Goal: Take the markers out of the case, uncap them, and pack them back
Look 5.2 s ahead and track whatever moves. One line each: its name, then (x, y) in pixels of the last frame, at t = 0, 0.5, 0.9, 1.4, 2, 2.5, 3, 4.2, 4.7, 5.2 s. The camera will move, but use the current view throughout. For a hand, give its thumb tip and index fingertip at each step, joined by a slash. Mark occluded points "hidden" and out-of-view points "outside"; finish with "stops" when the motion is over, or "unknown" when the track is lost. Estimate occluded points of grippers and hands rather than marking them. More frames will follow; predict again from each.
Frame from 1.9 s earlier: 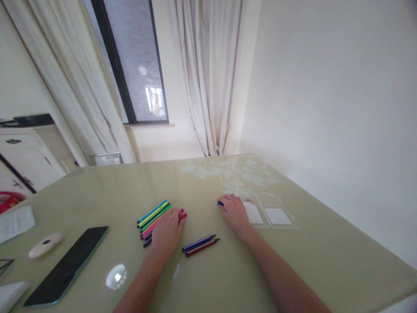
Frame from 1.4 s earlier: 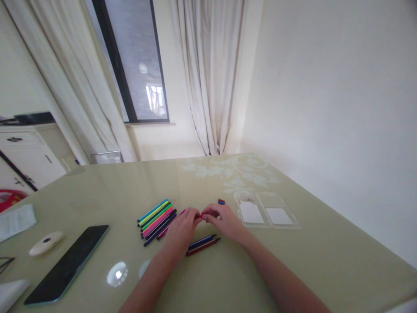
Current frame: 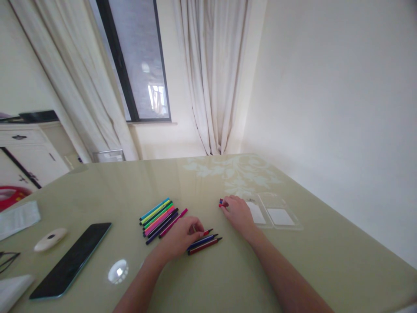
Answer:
magenta marker: (172, 224) (181, 215) (197, 215) (201, 216) (194, 225) (197, 235) stops
magenta marker cap: (185, 211) (185, 211) (203, 212) (208, 214) (219, 208) (221, 207) stops
purple marker: (160, 230) (160, 230) (160, 230) (160, 230) (160, 230) (160, 230) (148, 245) (200, 216) (201, 216) (196, 212)
purple marker cap: (176, 215) (176, 215) (176, 215) (176, 215) (176, 215) (176, 215) (176, 215) (203, 214) (206, 214) (211, 206)
left hand: (204, 232)/(203, 234) (185, 214)/(184, 217) (196, 216)/(197, 219) (203, 218)/(206, 215) (199, 223)/(201, 225) (196, 218)/(197, 224) (176, 216)/(177, 215) (201, 218)/(203, 216) (203, 218)/(206, 216) (197, 217)/(197, 212)
right hand: (223, 206)/(223, 208) (224, 203)/(223, 205) (205, 214)/(205, 212) (206, 216)/(204, 218) (219, 206)/(219, 208) (221, 207)/(220, 208) (225, 205)/(223, 209) (207, 213)/(204, 215) (206, 214)/(206, 215) (214, 206)/(214, 205)

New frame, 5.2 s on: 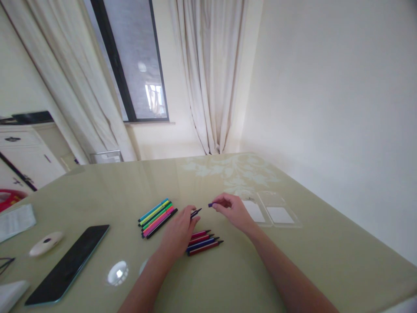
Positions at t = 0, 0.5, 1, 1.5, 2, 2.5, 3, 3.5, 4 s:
purple marker: (195, 213) (198, 230) stops
purple marker cap: (210, 205) (221, 209) stops
black marker: (161, 224) (161, 224) (170, 216) (197, 218) (200, 218) (193, 213) (196, 226) stops
black marker cap: (175, 210) (175, 210) (175, 211) (202, 214) (204, 213) (209, 207) (222, 210) stops
left hand: (197, 217)/(197, 212) (199, 225)/(200, 229) (169, 215)/(167, 215) (201, 219)/(203, 218) (202, 219)/(202, 221) (197, 218)/(196, 215) (196, 224)/(196, 225) (195, 228)/(194, 229) (197, 228)/(195, 229)
right hand: (213, 205)/(213, 205) (225, 209)/(224, 209) (226, 206)/(224, 208) (205, 214)/(202, 215) (205, 214)/(204, 220) (212, 207)/(212, 207) (226, 210)/(224, 211) stops

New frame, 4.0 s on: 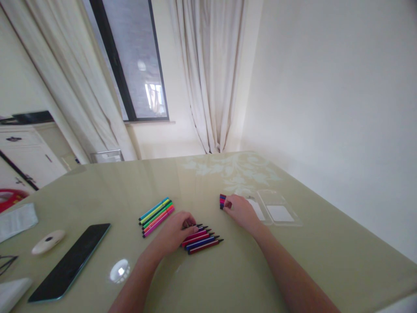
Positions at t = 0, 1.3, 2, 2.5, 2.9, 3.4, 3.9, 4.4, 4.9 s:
pink marker: (158, 223) (201, 214) (197, 212) (195, 211) (190, 215) (187, 223) (184, 227) stops
pink marker cap: (172, 210) (207, 212) (207, 214) (212, 203) (230, 200) (232, 209) (231, 209) hidden hidden
orange marker: (158, 220) (158, 220) (158, 220) (158, 220) (158, 220) (158, 220) (170, 214) (183, 209) (200, 216)
orange marker cap: (171, 207) (171, 207) (171, 207) (171, 207) (171, 207) (171, 207) (181, 206) (191, 206) (204, 214)
left hand: (197, 227)/(195, 228) (201, 215)/(203, 213) (203, 216)/(203, 220) (198, 215)/(195, 205) (189, 215)/(191, 218) (191, 219)/(191, 224) (176, 211)/(176, 215) (182, 210)/(182, 213) (203, 218)/(201, 218)
right hand: (227, 207)/(226, 209) (203, 216)/(201, 216) (205, 212)/(205, 220) (213, 202)/(211, 203) (230, 200)/(230, 201) (233, 209)/(234, 209) (231, 209)/(233, 210) (219, 201)/(219, 203) (203, 213)/(203, 217)

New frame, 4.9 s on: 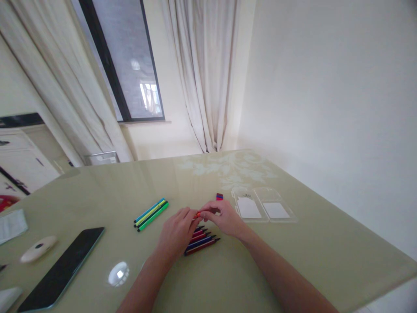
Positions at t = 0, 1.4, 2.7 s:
orange marker: (196, 216) (174, 224) hidden
orange marker cap: (200, 214) (228, 206) hidden
light green marker: (153, 217) (161, 211) (186, 215)
light green marker cap: (166, 206) (168, 205) (214, 203)
left hand: (199, 218)/(198, 218) (157, 214)/(157, 213) (193, 214)/(185, 220)
right hand: (200, 213)/(199, 217) (233, 204)/(227, 207) (214, 203)/(209, 203)

